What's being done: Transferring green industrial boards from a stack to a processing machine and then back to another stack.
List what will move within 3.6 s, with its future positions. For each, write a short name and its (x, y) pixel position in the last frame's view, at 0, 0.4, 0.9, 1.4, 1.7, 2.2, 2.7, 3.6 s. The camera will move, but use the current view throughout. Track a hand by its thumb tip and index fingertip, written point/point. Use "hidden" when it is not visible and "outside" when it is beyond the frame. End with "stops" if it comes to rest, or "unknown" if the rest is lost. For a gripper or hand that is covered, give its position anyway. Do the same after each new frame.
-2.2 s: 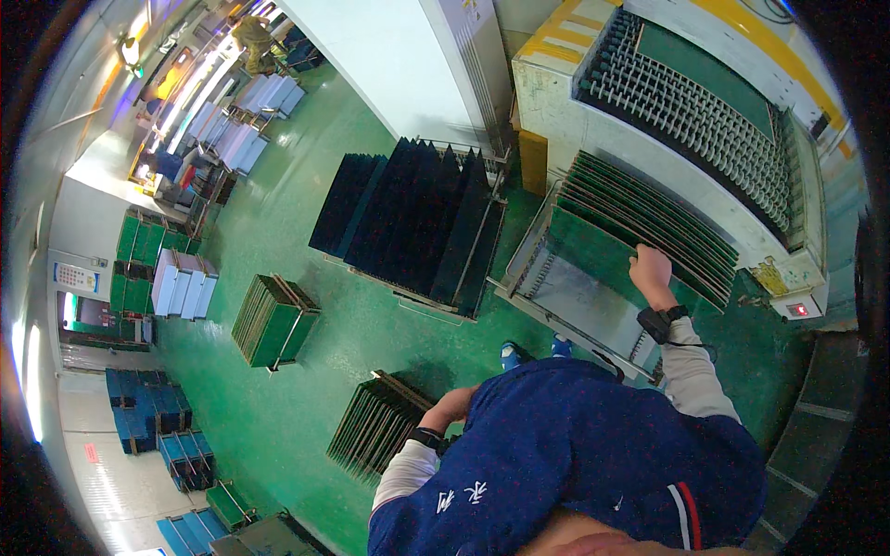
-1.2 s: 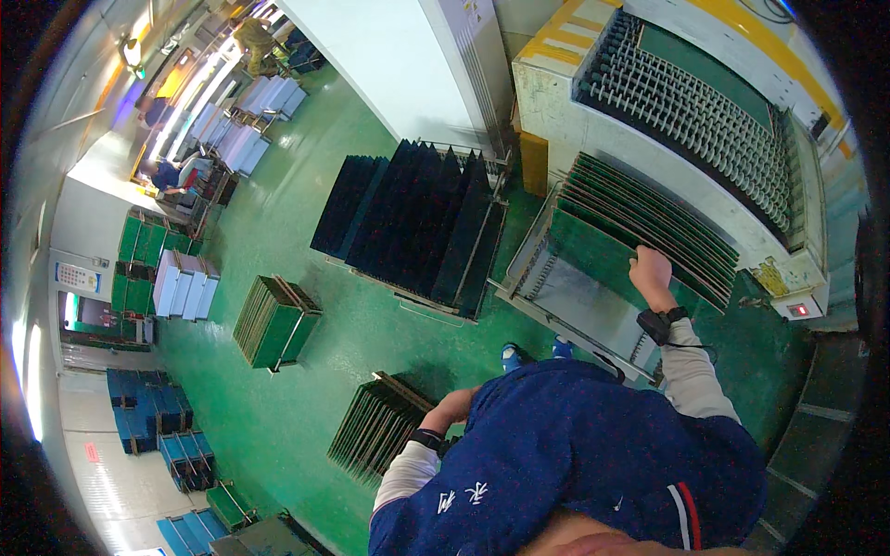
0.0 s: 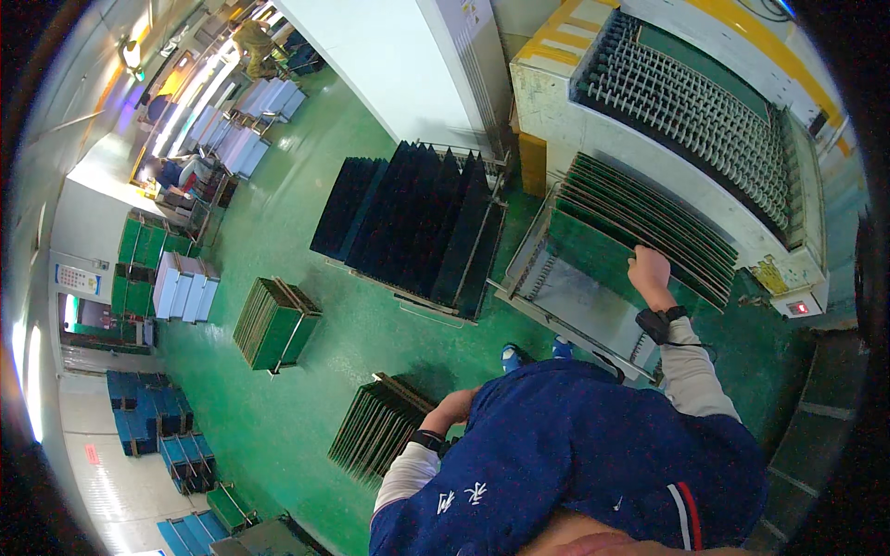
green circuit board panel: (608, 263) (608, 263) (609, 263) (609, 265) (618, 263) (690, 167) (714, 124) (705, 92)
left hand: (485, 405)/(489, 389) (485, 404)/(489, 387) (483, 408)/(485, 390) (484, 407)/(485, 391) (486, 404)/(488, 387) (493, 395)/(496, 380) (497, 390)/(497, 378) (500, 386)/(501, 371)
right hand: (633, 262)/(639, 258) (632, 261)/(640, 259) (632, 261)/(639, 259) (630, 262)/(637, 258) (631, 264)/(637, 260) (764, 205)/(760, 196) (734, 170)/(734, 170) (712, 150)/(702, 162)

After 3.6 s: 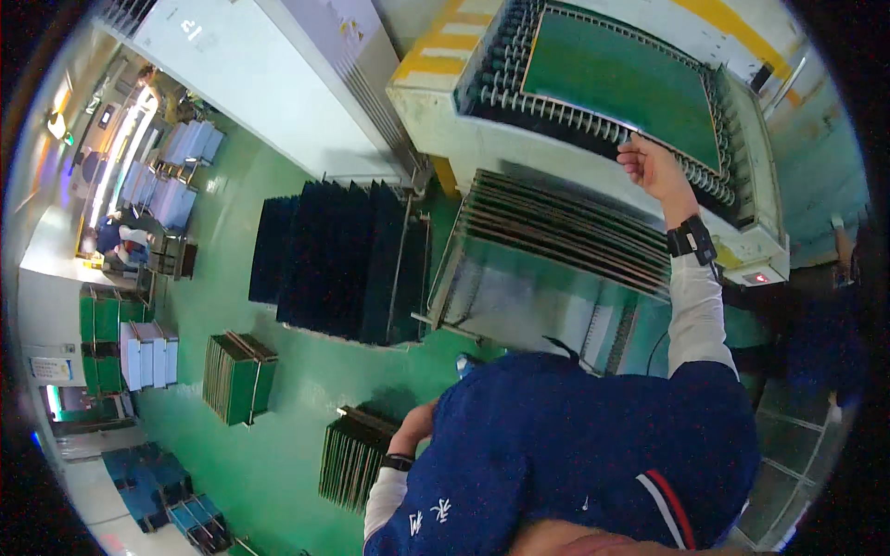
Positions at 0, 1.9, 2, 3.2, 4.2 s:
green circuit board panel: (559, 272) (528, 262) (526, 263) (639, 182) (629, 163)
left hand: (446, 416)/(445, 399) (444, 440)/(442, 423) (445, 439)/(443, 423) (447, 414)/(448, 397) (451, 408)/(449, 389)
right hand: (635, 137)/(624, 151) (571, 258)/(573, 240) (569, 261)/(572, 243) (679, 252)/(675, 251) (642, 235)/(629, 243)

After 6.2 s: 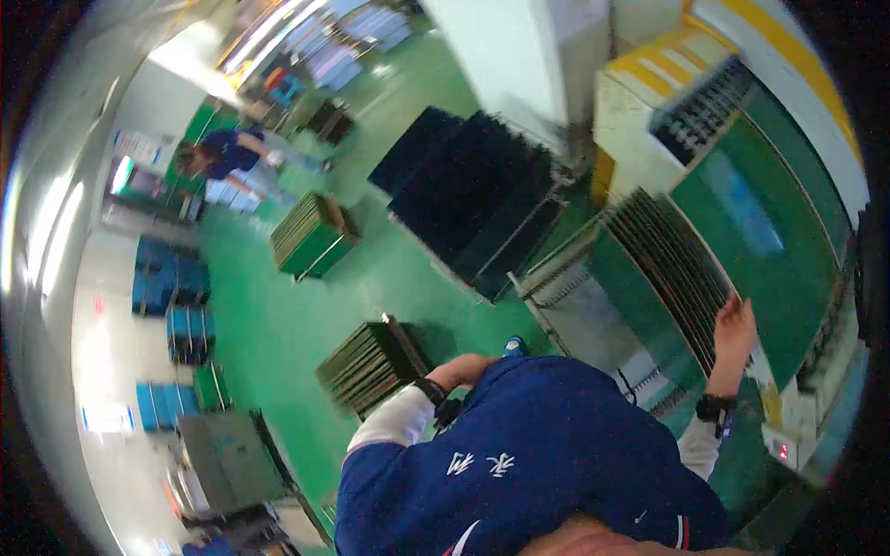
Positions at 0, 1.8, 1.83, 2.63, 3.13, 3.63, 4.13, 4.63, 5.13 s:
green circuit board panel: (762, 239) (528, 349) stops
left hand: (490, 380)/(501, 365) (479, 395)/(486, 382) (479, 395)/(485, 382) (470, 395)/(477, 385) (471, 396)/(478, 385) (468, 386)/(475, 379) stops
right hand: (748, 301)/(740, 295) (676, 301)/(685, 287) (676, 301)/(685, 287) (680, 297)/(691, 286) (684, 293)/(696, 282) (671, 303)/(676, 280) (660, 320)/(665, 294) (650, 331)/(657, 305) (672, 306)/(678, 292)

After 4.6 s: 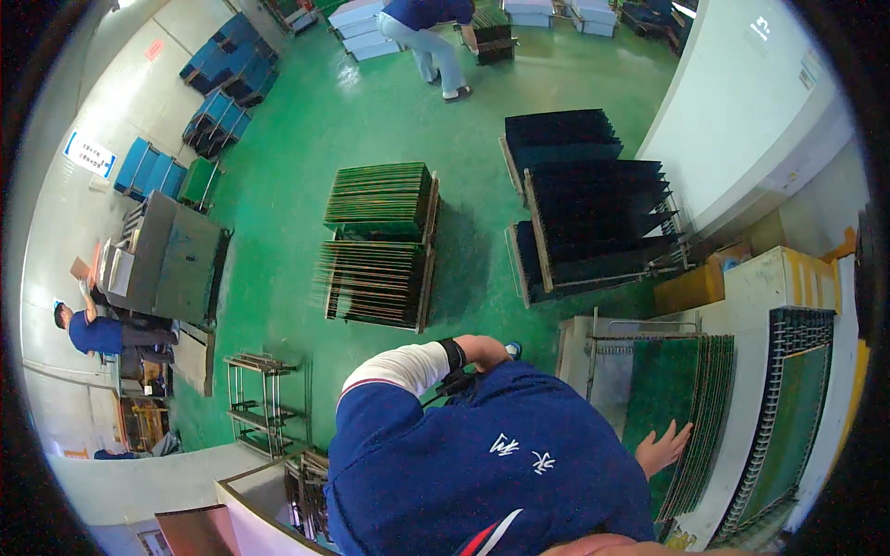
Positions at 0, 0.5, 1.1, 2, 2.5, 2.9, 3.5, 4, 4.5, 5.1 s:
right hand: (657, 436)/(678, 423) (679, 429)/(689, 424) stops

